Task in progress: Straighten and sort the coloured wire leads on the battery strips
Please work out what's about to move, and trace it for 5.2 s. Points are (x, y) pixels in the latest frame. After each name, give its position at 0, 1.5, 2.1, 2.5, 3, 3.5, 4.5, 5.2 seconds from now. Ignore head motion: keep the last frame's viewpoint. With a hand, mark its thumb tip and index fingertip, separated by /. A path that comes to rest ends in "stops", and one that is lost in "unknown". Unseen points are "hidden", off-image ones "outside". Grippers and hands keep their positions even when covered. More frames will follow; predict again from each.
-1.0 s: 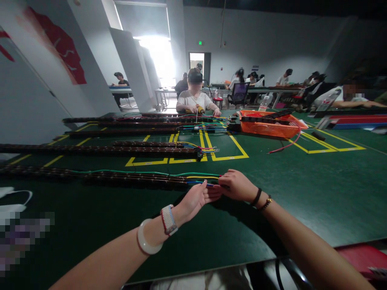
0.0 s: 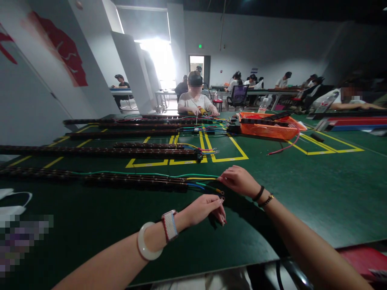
left hand: (226, 200)/(224, 215) (213, 185)/(215, 195) (209, 182)/(215, 189) (205, 180)/(209, 181) (205, 181)/(209, 181) stops
right hand: (219, 180)/(224, 184) (208, 185)/(205, 184) (209, 185)/(210, 187) (209, 186)/(203, 181) (216, 184)/(210, 181) (221, 196)/(226, 193) (218, 171)/(217, 171) (219, 196)/(222, 185)

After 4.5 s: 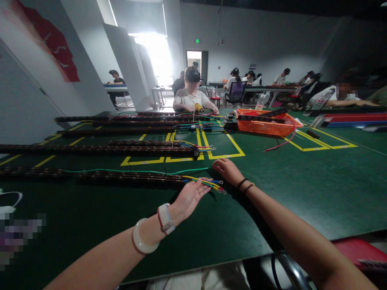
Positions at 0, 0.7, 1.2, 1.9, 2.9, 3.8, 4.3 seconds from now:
left hand: (203, 180)/(206, 179) (203, 177)/(208, 177) (203, 178)/(207, 179) (203, 179)/(209, 178) (202, 181)/(210, 186) (208, 182)/(216, 196) (218, 192)/(219, 208)
right hand: (215, 168)/(214, 168) (215, 193)/(218, 181) (221, 174)/(220, 172) (217, 189)/(224, 182) (213, 183)/(221, 186) (212, 186)/(208, 185) (212, 193)/(209, 193)

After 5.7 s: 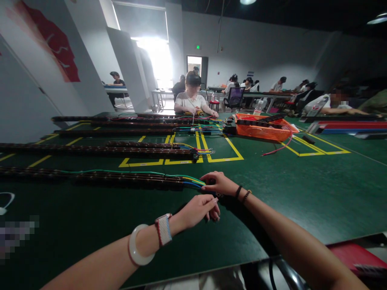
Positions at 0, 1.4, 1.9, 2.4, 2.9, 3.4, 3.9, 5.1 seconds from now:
left hand: (219, 199)/(218, 213) (200, 180)/(203, 181) (200, 179)/(206, 178) (201, 181)/(206, 179) (200, 180)/(205, 179) (200, 180)/(205, 180) (200, 179)/(206, 179) (202, 182)/(207, 181)
right hand: (202, 189)/(201, 182) (201, 190)/(197, 186) (206, 189)/(212, 192) (207, 188)/(203, 182) (209, 197)/(207, 187) (220, 205)/(210, 183) (224, 205)/(210, 174) (217, 172)/(216, 171)

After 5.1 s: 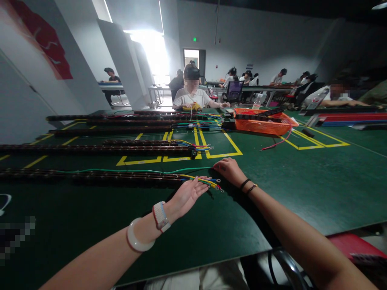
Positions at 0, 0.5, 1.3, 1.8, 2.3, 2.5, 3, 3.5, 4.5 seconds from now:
left hand: (200, 178)/(205, 177) (200, 178)/(207, 177) (200, 178)/(206, 178) (200, 178)/(205, 178) (200, 177)/(206, 177) (199, 178)/(206, 178) (198, 175)/(206, 178) (200, 180)/(206, 184) (212, 187)/(215, 203)
right hand: (215, 168)/(214, 167) (214, 196)/(220, 184) (216, 179)/(215, 176) (213, 174)/(212, 171) (220, 168)/(225, 170) (211, 192)/(216, 182) (209, 184)/(213, 182) (209, 182)/(214, 180) (208, 183)/(204, 181)

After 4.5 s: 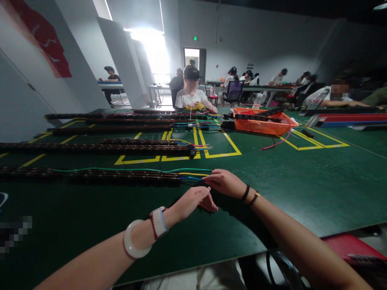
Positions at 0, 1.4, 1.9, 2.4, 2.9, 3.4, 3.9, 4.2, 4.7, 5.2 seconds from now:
left hand: (211, 187)/(213, 203) (217, 197)/(214, 207) (216, 197)/(214, 207) (217, 197)/(214, 207) (217, 197)/(214, 207) (216, 197)/(214, 205) (217, 195)/(214, 204) (216, 193)/(213, 203) (199, 177)/(204, 179) (198, 174)/(203, 174)

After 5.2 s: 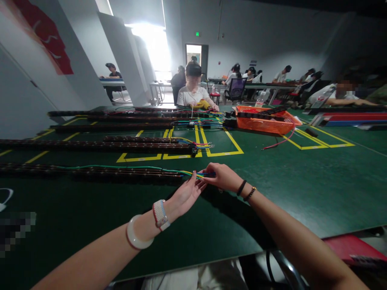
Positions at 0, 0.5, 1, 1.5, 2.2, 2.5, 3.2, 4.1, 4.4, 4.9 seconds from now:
right hand: (202, 180)/(206, 176) (207, 178)/(201, 173) (207, 191)/(205, 176) (217, 195)/(224, 201) (217, 157)/(222, 161) (212, 162)/(218, 167) (214, 202)/(221, 187) (211, 170)/(219, 174) (210, 171)/(219, 174) (214, 184)/(223, 179)

